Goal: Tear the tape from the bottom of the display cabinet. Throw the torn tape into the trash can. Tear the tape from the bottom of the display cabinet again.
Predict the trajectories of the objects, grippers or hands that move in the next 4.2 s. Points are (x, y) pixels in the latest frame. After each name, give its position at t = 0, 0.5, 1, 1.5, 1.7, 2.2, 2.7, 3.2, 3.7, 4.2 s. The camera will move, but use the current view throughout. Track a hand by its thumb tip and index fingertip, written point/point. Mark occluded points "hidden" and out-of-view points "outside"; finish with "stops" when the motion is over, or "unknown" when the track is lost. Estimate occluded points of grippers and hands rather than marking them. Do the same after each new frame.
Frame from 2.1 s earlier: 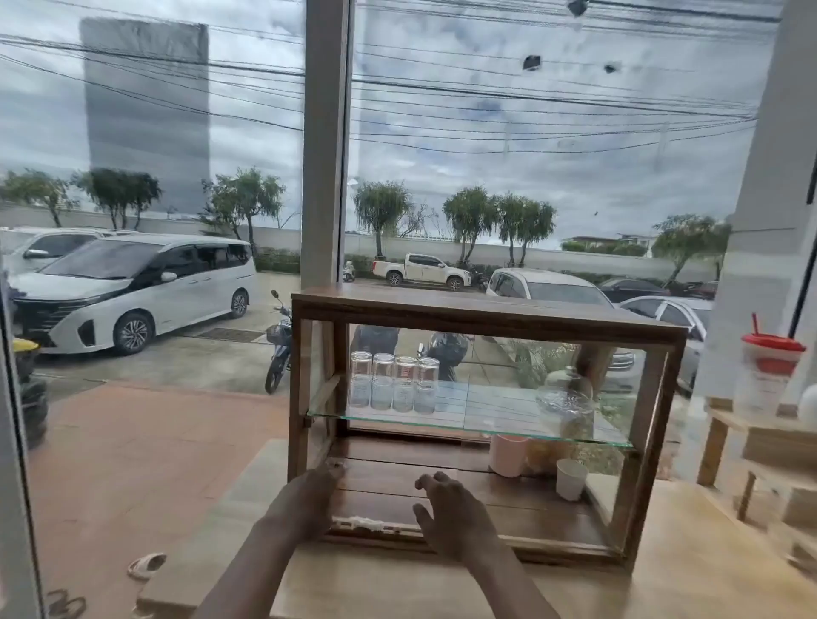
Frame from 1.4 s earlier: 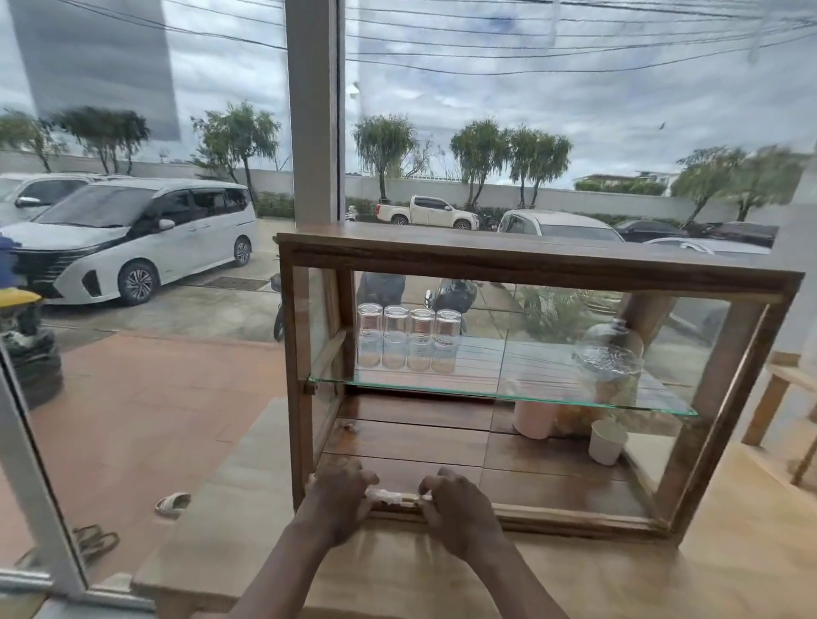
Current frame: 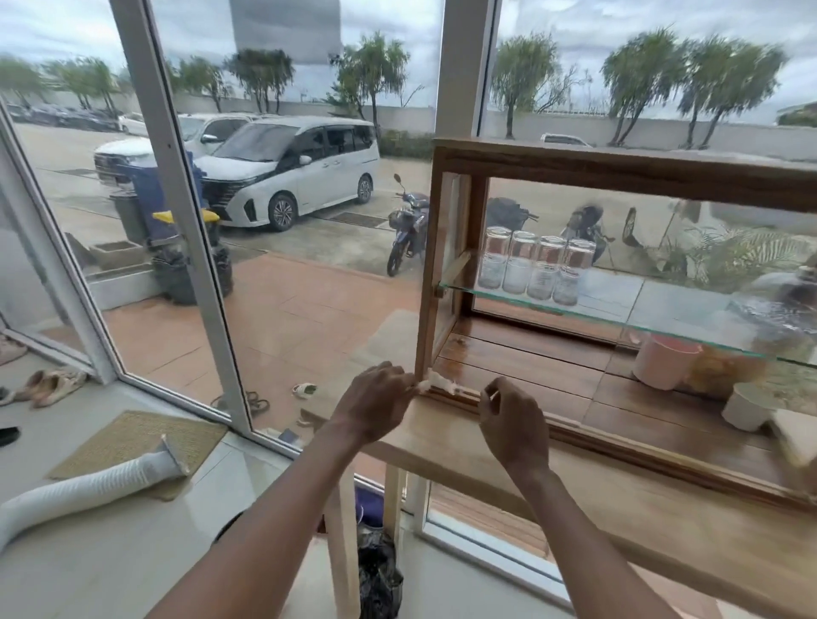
white tape strip: (423, 385) (282, 400) (233, 442) (225, 488) (232, 504) (256, 558) (249, 583) stops
left hand: (420, 383)/(415, 386) (264, 402)/(255, 413) (202, 423)/(192, 428) (188, 451)/(180, 453) (196, 462)/(187, 462) (202, 475)/(201, 476) (179, 474)/(180, 476) (173, 412)/(164, 411) (276, 380)/(271, 368) (433, 396)/(440, 384)
right hand: (486, 394)/(486, 399) (353, 389)/(355, 395) (261, 389)/(264, 394) (253, 417)/(255, 423) (255, 430)/(257, 436) (258, 443)/(259, 448) (254, 453)/(251, 453) (237, 382)/(256, 377) (353, 369)/(373, 362) (482, 405)/(478, 393)

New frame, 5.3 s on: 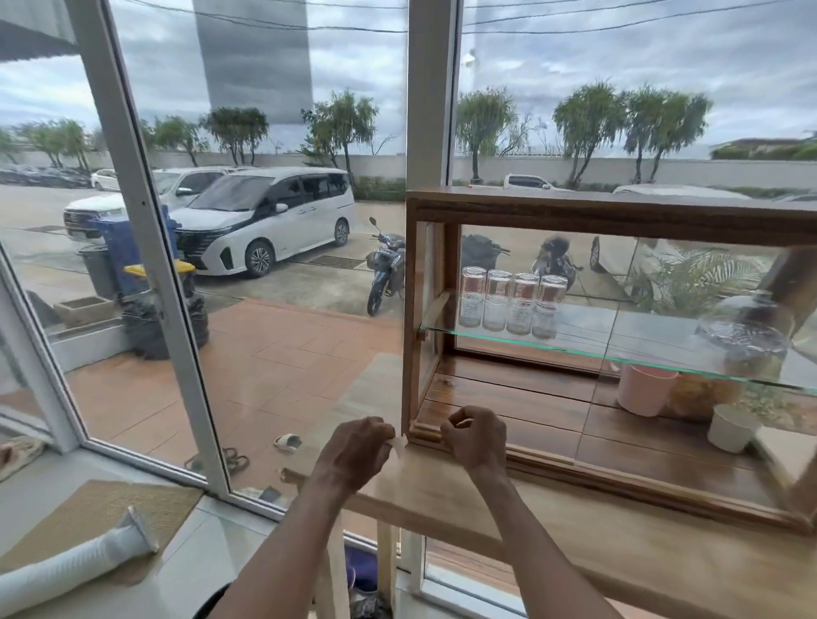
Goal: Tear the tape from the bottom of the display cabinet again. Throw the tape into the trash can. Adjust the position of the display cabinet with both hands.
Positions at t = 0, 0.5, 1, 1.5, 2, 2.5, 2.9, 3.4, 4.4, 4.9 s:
white tape strip: (397, 444) (232, 455) (167, 459) (173, 511) (209, 546) (192, 590) (192, 590) hidden hidden hidden
left hand: (387, 439)/(391, 441) (228, 455)/(224, 447) (168, 459)/(161, 460) (163, 518)/(160, 514) (186, 537)/(187, 530) (157, 560)/(156, 557) (139, 553)/(137, 545) (148, 449)/(141, 443) (448, 426)/(448, 398) (596, 387)/(620, 333)
right hand: (443, 430)/(445, 434) (330, 436)/(326, 429) (246, 427)/(240, 422) (242, 477)/(233, 478) (253, 502)/(243, 499) (233, 531)/(224, 534) (218, 510)/(223, 510) (212, 415)/(232, 416) (616, 428)/(627, 404) (752, 440)/(801, 395)

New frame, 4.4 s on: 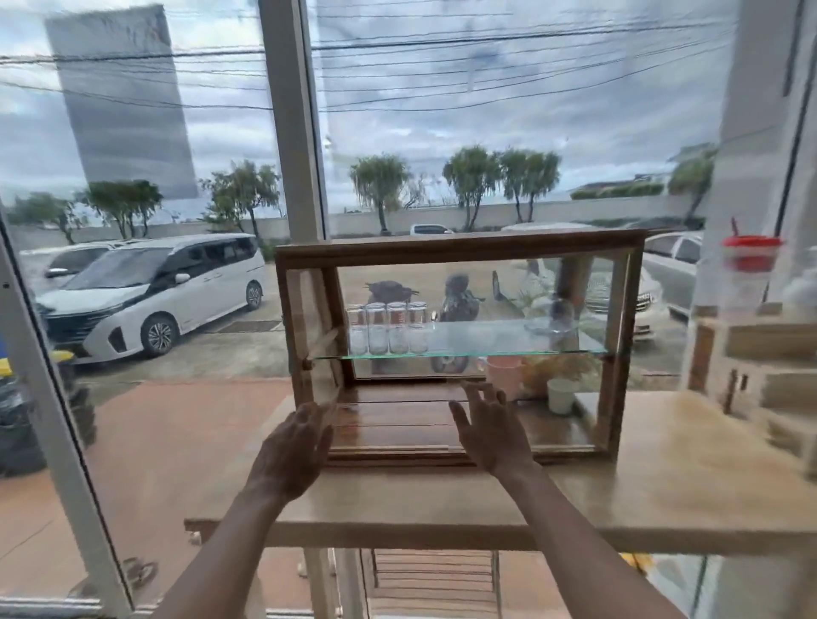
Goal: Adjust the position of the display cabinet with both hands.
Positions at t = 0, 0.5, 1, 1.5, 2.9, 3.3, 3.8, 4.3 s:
sliding glass cabinet door: (536, 357) (536, 357) (520, 369) (501, 370) (418, 371) (423, 371) (409, 375) (407, 373)
left hand: (330, 429)/(330, 408) (438, 374)/(446, 332) (468, 375)/(485, 320) (460, 375)/(470, 320) (360, 376)/(368, 327) (344, 375)/(351, 328) (321, 375)/(321, 329) (328, 382)/(323, 331)
right hand: (455, 402)/(466, 384) (545, 391)/(563, 353) (526, 409)/(573, 360) (509, 406)/(555, 367) (421, 426)/(453, 375) (410, 433)/(436, 376) (380, 442)/(403, 380) (395, 449)/(401, 383)

